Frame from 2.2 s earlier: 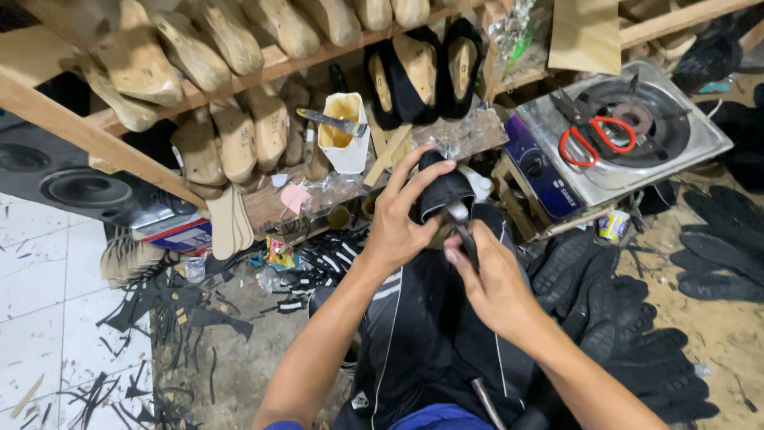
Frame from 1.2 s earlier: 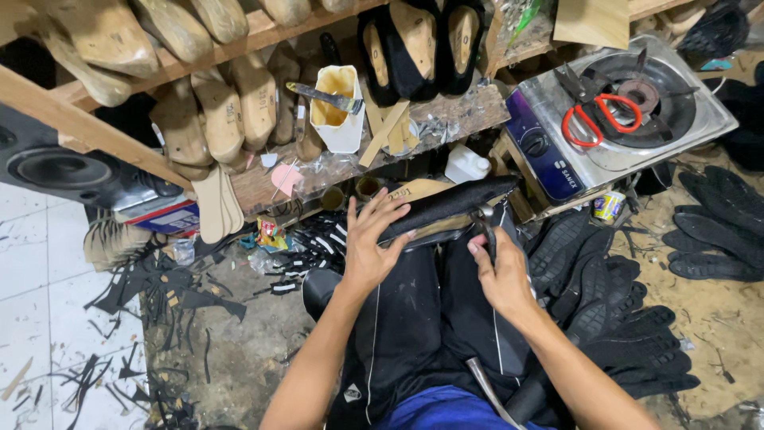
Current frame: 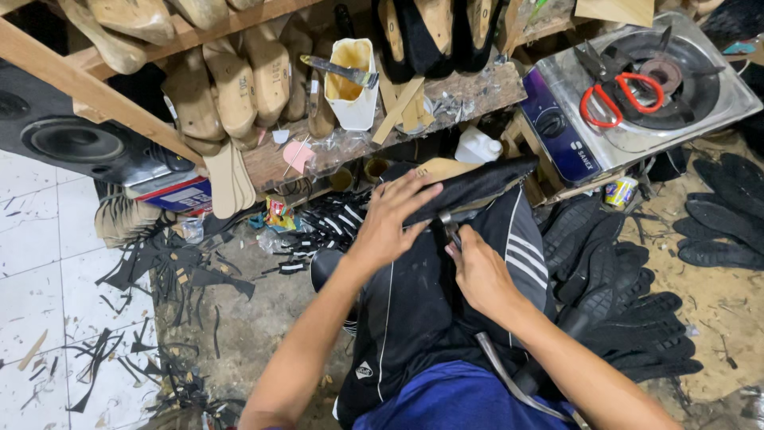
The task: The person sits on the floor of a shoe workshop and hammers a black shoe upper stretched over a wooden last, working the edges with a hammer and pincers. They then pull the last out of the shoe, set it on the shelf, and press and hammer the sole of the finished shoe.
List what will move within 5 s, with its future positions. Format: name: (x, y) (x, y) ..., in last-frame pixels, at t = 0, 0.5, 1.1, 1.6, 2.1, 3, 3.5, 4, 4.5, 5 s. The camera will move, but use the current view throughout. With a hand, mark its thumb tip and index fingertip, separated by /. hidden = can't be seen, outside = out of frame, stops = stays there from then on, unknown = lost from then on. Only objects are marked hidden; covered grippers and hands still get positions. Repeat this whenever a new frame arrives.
black shoe upper on wooden last: (460, 191) (460, 183) (463, 177) (463, 178) (468, 175) (472, 177) (479, 189) (457, 193) (456, 207) (455, 203)
metal pincers: (456, 238) (470, 215) (466, 214) (485, 213) (495, 203) (497, 209) (496, 248) (448, 351) stops
hammer with curved metal head and black handle: (526, 382) (526, 382) (526, 382) (526, 382) (526, 382) (526, 382) (526, 382) (530, 383) (618, 263) (586, 228)
left hand: (428, 226)/(439, 187) (436, 204)/(443, 169) (446, 198)/(453, 158) (444, 202)/(455, 159) (457, 193)/(460, 155) (473, 187)/(478, 157) (482, 203)/(483, 170) (453, 226)/(455, 164) (452, 224)/(467, 185) (451, 220)/(457, 185)
right hand: (450, 249)/(462, 246) (490, 249)/(487, 224) (482, 241)/(482, 227) (498, 237)/(497, 217) (504, 235)/(503, 214) (500, 236)/(499, 222) (477, 273)/(480, 263) (526, 342)/(530, 321) (575, 288)/(580, 273) (548, 219)/(549, 217)

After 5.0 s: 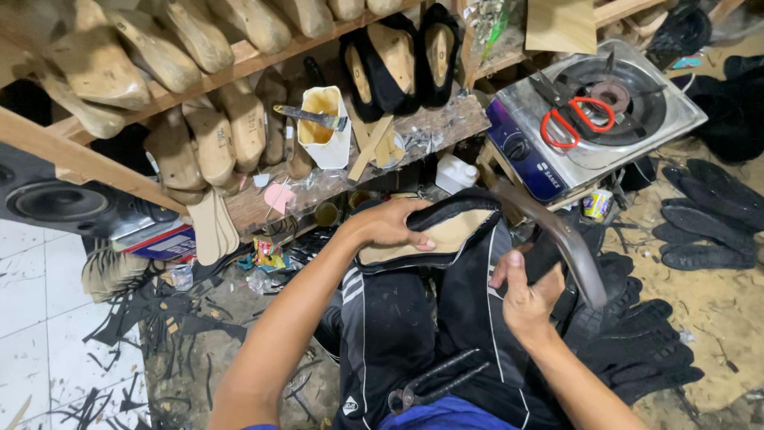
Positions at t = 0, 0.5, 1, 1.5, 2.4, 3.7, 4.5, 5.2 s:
black shoe upper on wooden last: (434, 231) (434, 229) (422, 234) (427, 227) (409, 193) (431, 219) (440, 214) (455, 211)
metal pincers: (434, 382) (434, 382) (434, 382) (434, 382) (434, 382) (445, 263) (457, 250) (473, 252)
hammer with curved metal head and black handle: (547, 248) (525, 238) (490, 234) (451, 247) (517, 403) stops
left hand: (431, 247)/(435, 212) (433, 246)/(434, 207) (393, 247)/(382, 216) (393, 243)/(385, 215) (409, 219)/(410, 162) (413, 245)/(417, 222) (433, 228)/(429, 203) (454, 217)/(452, 187)
right hand: (519, 240)/(521, 238) (500, 256)/(509, 231) (476, 259)/(484, 242) (447, 260)/(453, 239) (528, 374)/(537, 365) (436, 275)/(448, 274) (462, 272)/(467, 261) (485, 277)/(480, 262)

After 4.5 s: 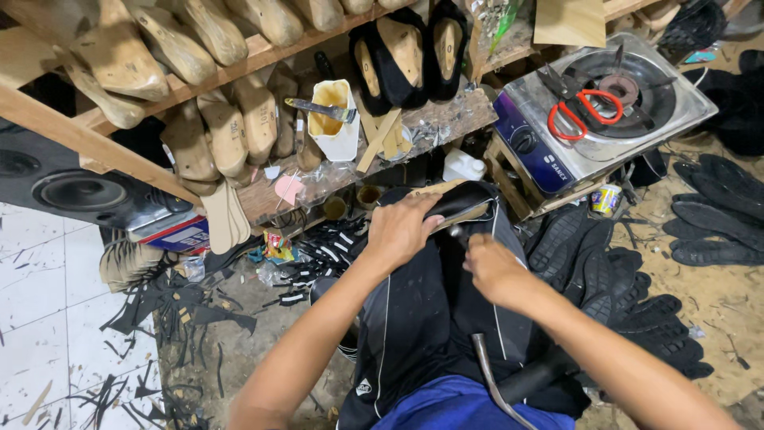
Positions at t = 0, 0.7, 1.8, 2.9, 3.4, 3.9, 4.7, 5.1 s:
black shoe upper on wooden last: (446, 205) (462, 204) (430, 215) (434, 216) (433, 215) (434, 212) (441, 224) (444, 222)
metal pincers: (463, 240) (478, 242) (430, 256) (430, 256) (438, 254) (447, 255) (448, 377) (448, 377)
left hand: (440, 219)/(436, 195) (460, 209)/(459, 179) (408, 256)/(412, 214) (406, 244)/(407, 212) (415, 240)/(416, 207) (423, 238)/(421, 204) (448, 216)/(456, 186) (469, 208)/(475, 178)
right hand: (469, 263)/(473, 253) (491, 269)/(486, 254) (428, 274)/(435, 259) (455, 280)/(449, 267) (459, 277)/(454, 263) (442, 274)/(451, 267) (442, 333)/(437, 312) (473, 248)/(472, 230)

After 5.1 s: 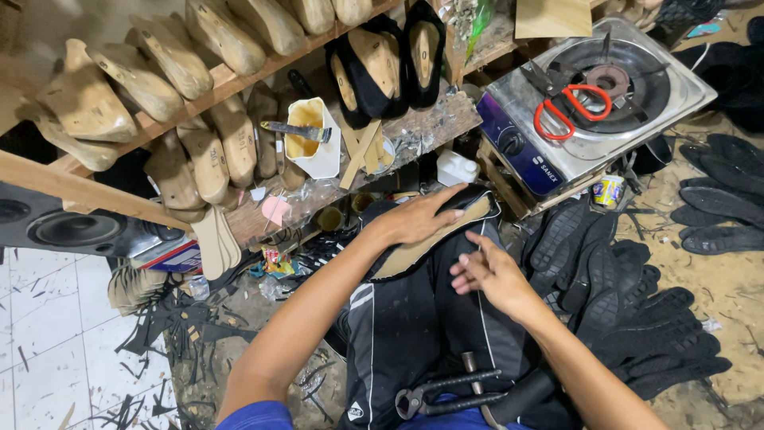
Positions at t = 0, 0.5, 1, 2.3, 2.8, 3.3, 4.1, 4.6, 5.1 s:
black shoe upper on wooden last: (434, 232) (432, 236) (410, 266) (419, 319) (410, 278) (440, 283) (444, 289) stops
metal pincers: (448, 394) (448, 394) (448, 394) (448, 394) (440, 395) (488, 326) (473, 293) (494, 335) (506, 328)
left hand: (459, 216)/(464, 183) (438, 229)/(427, 176) (418, 294)/(373, 219) (361, 222)/(393, 222) (366, 191)/(386, 207) (426, 203)/(448, 230) (439, 207)/(457, 235) (431, 209)/(452, 238) (436, 214)/(456, 242)
right hand: (467, 256)/(466, 236) (448, 236)/(450, 210) (431, 275)/(420, 237) (438, 347)/(449, 295) (460, 397)/(454, 371) (478, 339)/(478, 333) (459, 304)/(467, 298) (478, 318)/(466, 319) (481, 316)/(484, 324)

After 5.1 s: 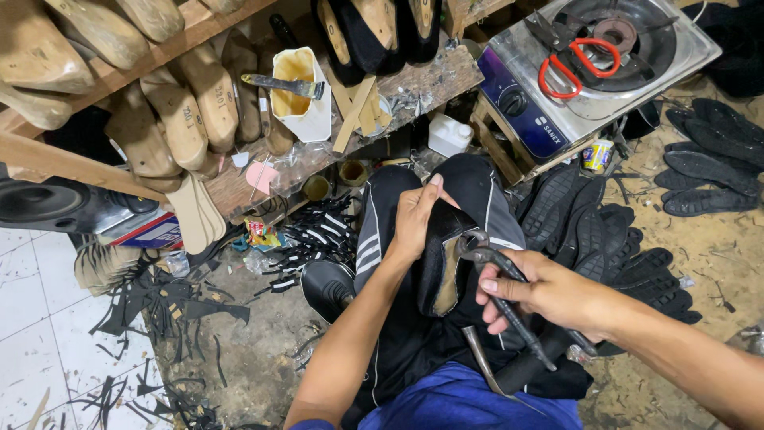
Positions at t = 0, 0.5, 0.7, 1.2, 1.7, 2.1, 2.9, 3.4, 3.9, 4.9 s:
metal pincers: (516, 293) (490, 279) (462, 265) (462, 119) (481, 115) (491, 269) (462, 264) (479, 263) (486, 257) (473, 235)
left hand: (435, 179)/(455, 208) (427, 175)/(448, 205) (417, 175)/(439, 203) (414, 180)/(438, 204) (413, 181)/(438, 201) (429, 181)/(450, 205) (423, 182)/(444, 210) (436, 183)/(454, 210) (430, 178)/(451, 201) (428, 169)/(446, 187)
right hand: (485, 282)/(487, 289) (464, 271)/(470, 283) (447, 274)/(456, 277) (452, 131)/(465, 128) (465, 113)/(467, 119) (478, 288)/(473, 283) (453, 278)/(464, 277) (471, 280)/(481, 274) (473, 270)/(485, 272) (503, 259)/(495, 241)

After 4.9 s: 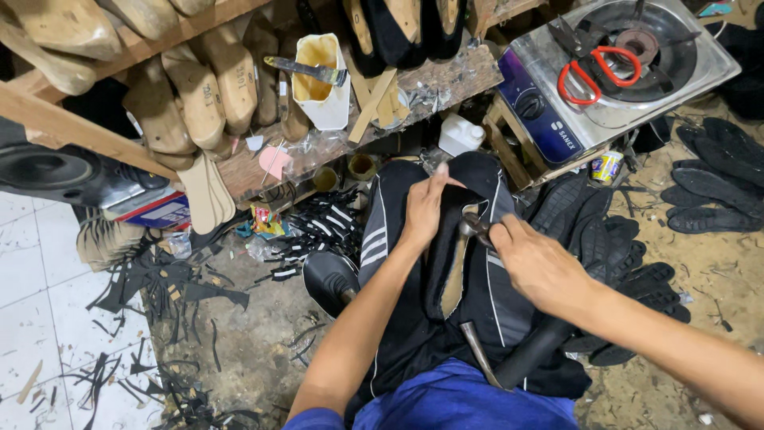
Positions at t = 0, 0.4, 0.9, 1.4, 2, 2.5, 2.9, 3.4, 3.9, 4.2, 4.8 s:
black shoe upper on wooden last: (451, 254) (450, 252) (440, 216) (425, 185) (431, 219) (440, 251) (439, 252) (439, 253) (465, 228) (456, 241) (451, 272)
metal pincers: (483, 233) (533, 248) (536, 255) (477, 235) (493, 241) (487, 207) (494, 215) (461, 213) (524, 212) (507, 223) (488, 244)
left hand: (441, 166)/(457, 186) (471, 239)/(442, 178) (460, 202)/(429, 124) (447, 212)/(431, 151) (447, 227)/(429, 156) (455, 241)/(440, 186) (450, 242)/(437, 187) (451, 237)/(437, 179) (480, 195)/(484, 149) (463, 175)/(470, 165) (452, 182)/(454, 210)
right hand: (510, 259)/(503, 241) (513, 251)/(512, 254) (519, 254)/(512, 259) (459, 254)/(456, 224) (477, 260)/(480, 257) (475, 200)/(481, 219) (478, 223)/(478, 213) (461, 225)/(467, 230) (530, 235)/(540, 219) (528, 246)/(525, 228) (522, 265)/(511, 247)

